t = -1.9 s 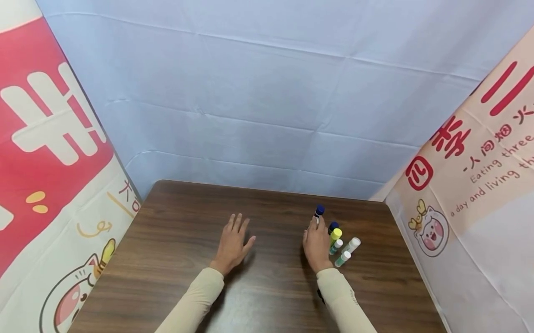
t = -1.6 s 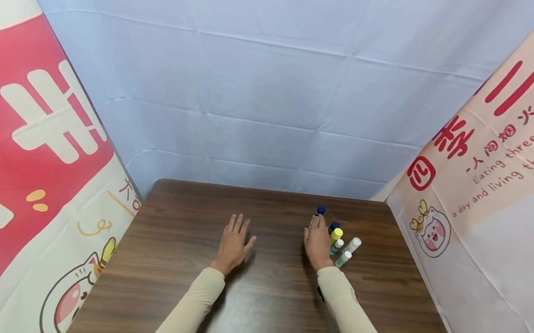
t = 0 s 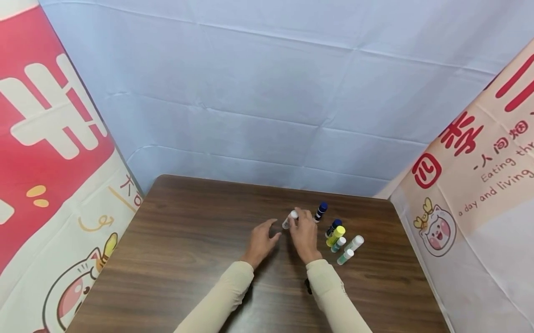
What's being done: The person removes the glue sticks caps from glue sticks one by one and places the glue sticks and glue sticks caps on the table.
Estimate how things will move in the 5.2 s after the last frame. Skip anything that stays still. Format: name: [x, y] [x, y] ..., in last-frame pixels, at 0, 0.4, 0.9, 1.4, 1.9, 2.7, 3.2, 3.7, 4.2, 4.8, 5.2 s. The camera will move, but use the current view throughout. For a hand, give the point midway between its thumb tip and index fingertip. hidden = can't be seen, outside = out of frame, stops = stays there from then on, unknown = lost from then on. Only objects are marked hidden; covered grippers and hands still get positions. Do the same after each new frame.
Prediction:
white glue stick: [289, 221] [279, 225] [272, 223] [263, 219] [254, 211] stops
translucent cap: [294, 215] [285, 217] [278, 216] stops
left hand: [284, 226] [287, 225] [280, 223] [273, 219] [265, 210] stops
right hand: [298, 212] [290, 215] [281, 215] [284, 209] [288, 213] [285, 218] [285, 219] [284, 216] [302, 200] [324, 199] [323, 202]

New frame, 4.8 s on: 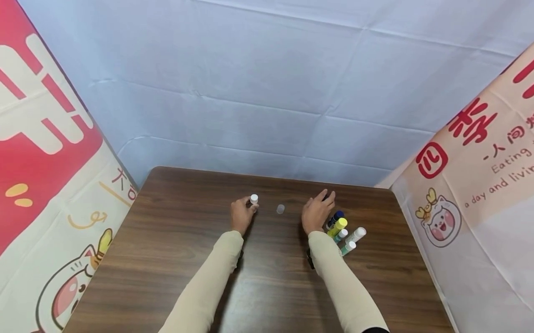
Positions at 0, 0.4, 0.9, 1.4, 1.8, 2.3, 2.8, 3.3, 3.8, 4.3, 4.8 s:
dark blue glue stick: [318, 203] [316, 201] [313, 199] [294, 207] [283, 208] [273, 213] [261, 219] [258, 220] [256, 225] [252, 220] [251, 219]
dark blue cap: [321, 197] [319, 196] [316, 195] [301, 200] [289, 202] [280, 206] [269, 212] [266, 213] [265, 212] [277, 209] [284, 215]
left hand: [263, 202] [262, 202] [262, 200] [262, 201] [258, 201] [258, 213] [270, 220] [269, 219] [268, 220] [261, 219] [260, 219]
right hand: [326, 191] [324, 194] [319, 194] [305, 196] [293, 198] [281, 203] [272, 210] [269, 210] [269, 210] [280, 206] [287, 212]

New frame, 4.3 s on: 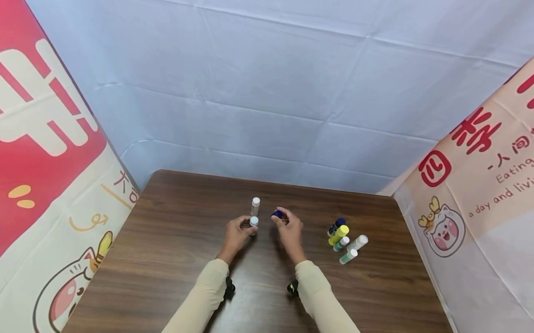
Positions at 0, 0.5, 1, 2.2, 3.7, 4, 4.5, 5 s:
dark blue cap: [278, 215] [285, 220] [286, 224] [281, 229] stops
right hand: [281, 211] [288, 217] [289, 223] [285, 228] [295, 231] [313, 237] [349, 247] [355, 251]

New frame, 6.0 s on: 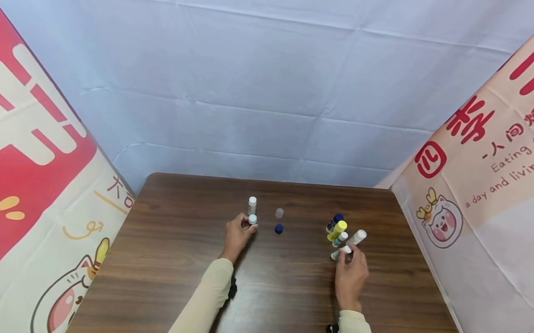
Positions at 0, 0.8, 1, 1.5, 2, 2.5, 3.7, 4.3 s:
green and white glue stick: [337, 254] [305, 244] [300, 243] [285, 240] [272, 243] [268, 244] [252, 239] [251, 238]
white cap: [346, 250] [316, 241] [310, 239] [297, 234] [284, 236] [278, 238] stops
left hand: [260, 225] [254, 225] [253, 229] [273, 233] [284, 241] [280, 243] [262, 238] [261, 237]
right hand: [351, 247] [319, 239] [315, 236] [300, 232] [287, 233] [282, 235] [288, 237] [285, 238]

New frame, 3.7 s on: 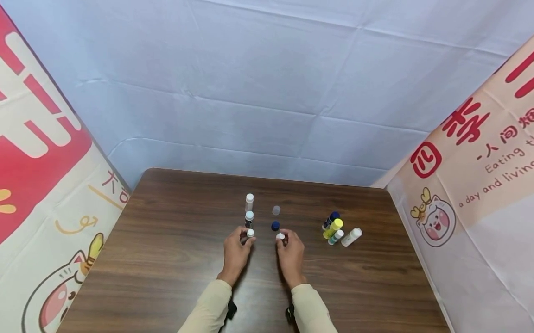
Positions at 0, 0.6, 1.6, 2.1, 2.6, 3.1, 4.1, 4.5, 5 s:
right hand: [285, 235] [282, 236] [280, 238] [280, 238] [280, 238] [280, 238] [289, 235] [325, 231] [346, 226]

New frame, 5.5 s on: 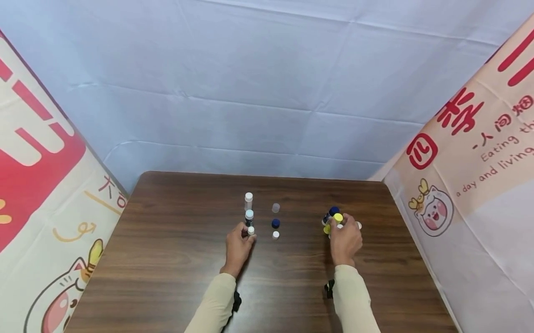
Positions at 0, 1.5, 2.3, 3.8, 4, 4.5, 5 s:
yellow glue stick: [330, 226] [284, 238] [261, 250] [250, 251] stops
yellow cap: [338, 217] [296, 231] [269, 240] [280, 251] stops
left hand: [259, 234] [255, 238] [272, 249] [262, 250] stops
right hand: [344, 217] [301, 230] [272, 240] [285, 251] stops

